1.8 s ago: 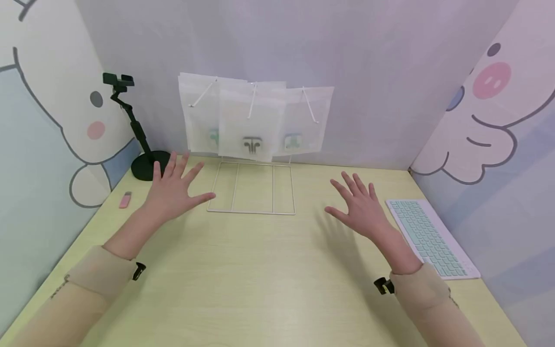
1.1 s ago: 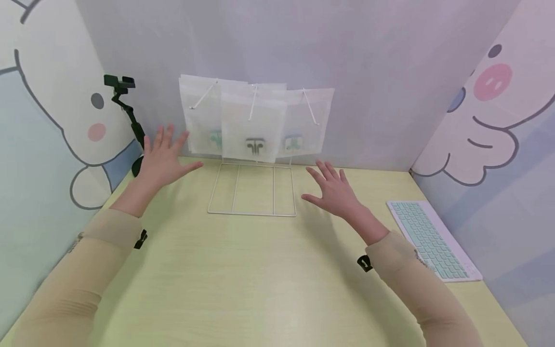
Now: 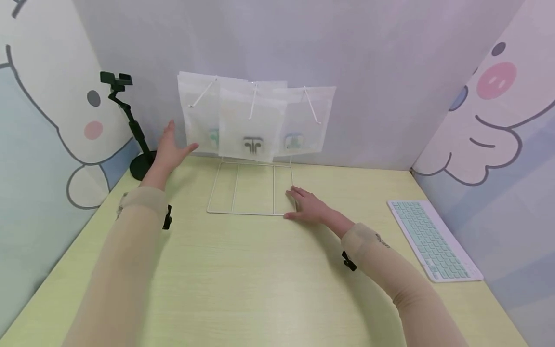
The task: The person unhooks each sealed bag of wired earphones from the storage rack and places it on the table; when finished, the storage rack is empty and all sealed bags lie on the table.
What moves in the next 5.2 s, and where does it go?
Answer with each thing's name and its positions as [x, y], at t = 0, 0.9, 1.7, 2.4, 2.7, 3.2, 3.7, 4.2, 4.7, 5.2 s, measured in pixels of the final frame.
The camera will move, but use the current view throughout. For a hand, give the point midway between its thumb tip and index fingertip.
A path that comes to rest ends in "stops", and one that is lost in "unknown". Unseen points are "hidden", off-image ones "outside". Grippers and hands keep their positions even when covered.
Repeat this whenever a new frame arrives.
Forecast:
sealed bag with teal earphones: [207, 114] [205, 118] [201, 120] [193, 122] [186, 124] [179, 128] [170, 133] [161, 143] [157, 157] [154, 189]
left hand: [180, 129] [185, 136] [175, 139] [158, 142] [149, 141] [133, 141] [118, 148] [98, 160] [90, 174] [95, 189]

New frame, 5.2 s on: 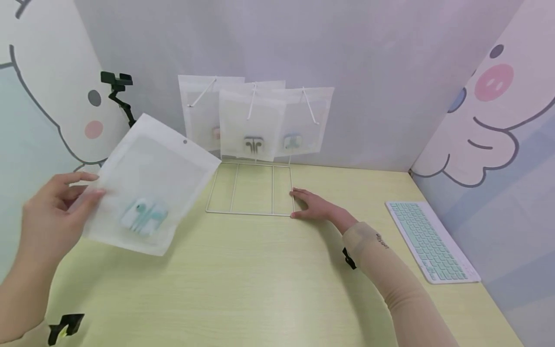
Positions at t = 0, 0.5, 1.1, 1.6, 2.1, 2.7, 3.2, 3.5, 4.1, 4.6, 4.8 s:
sealed bag with teal earphones: [151, 187] [150, 226] [142, 257] [131, 263] [121, 259] [143, 256] stops
left hand: [94, 187] [108, 219] [108, 249] [105, 258] [95, 258] [115, 213] [150, 157] [169, 137] [189, 120] [191, 124] [190, 125]

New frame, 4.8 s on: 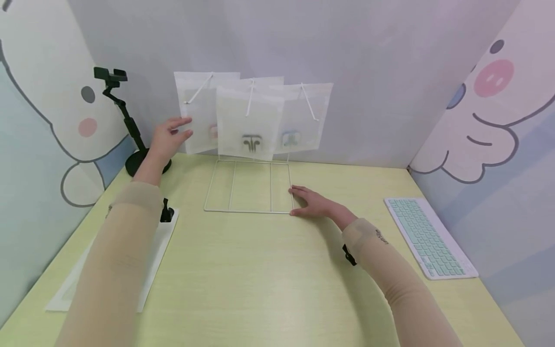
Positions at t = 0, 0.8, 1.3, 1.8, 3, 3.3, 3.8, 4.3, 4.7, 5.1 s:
sealed bag with pink earphones: [204, 112] [202, 115] [197, 118] [193, 122] [184, 137] [180, 141] [172, 151] [167, 158] [168, 158] [172, 155]
left hand: [187, 122] [183, 123] [178, 118] [175, 117] [160, 136] [157, 142] [146, 152] [139, 162] stops

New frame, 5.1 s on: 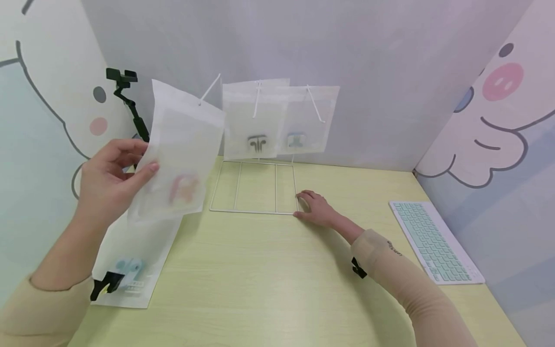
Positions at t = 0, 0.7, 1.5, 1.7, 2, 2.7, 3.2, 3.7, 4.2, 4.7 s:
sealed bag with pink earphones: [179, 154] [183, 187] [199, 234] [200, 241] [203, 249] [201, 258] [193, 260] stops
left hand: [147, 157] [157, 179] [185, 215] [184, 221] [187, 230] [184, 245] [175, 250] [174, 240] [197, 196] [209, 181]

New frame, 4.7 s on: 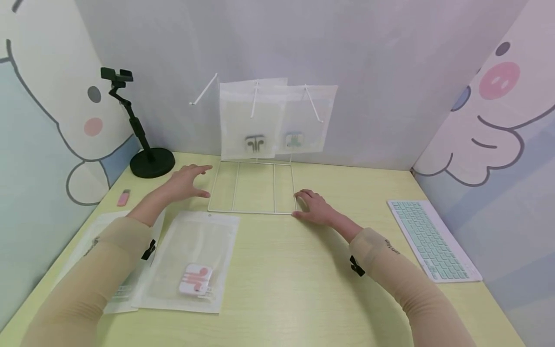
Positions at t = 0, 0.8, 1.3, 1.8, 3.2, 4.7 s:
left hand: [207, 181] [212, 191] stops
right hand: [294, 205] [294, 205] [294, 205] [295, 199] [280, 130] [279, 149]

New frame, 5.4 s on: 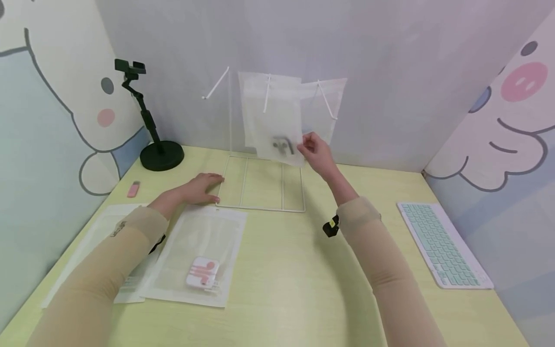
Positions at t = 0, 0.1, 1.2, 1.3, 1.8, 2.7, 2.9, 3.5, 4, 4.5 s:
sealed bag with black earphones: [275, 123] [277, 124] [292, 125] [292, 125] [293, 129] [301, 140] [302, 141] [309, 137] [310, 134] [333, 148]
right hand: [300, 143] [302, 142] [332, 128] [330, 129] [329, 136] [341, 145] [343, 145] [354, 134] [359, 133] [382, 153]

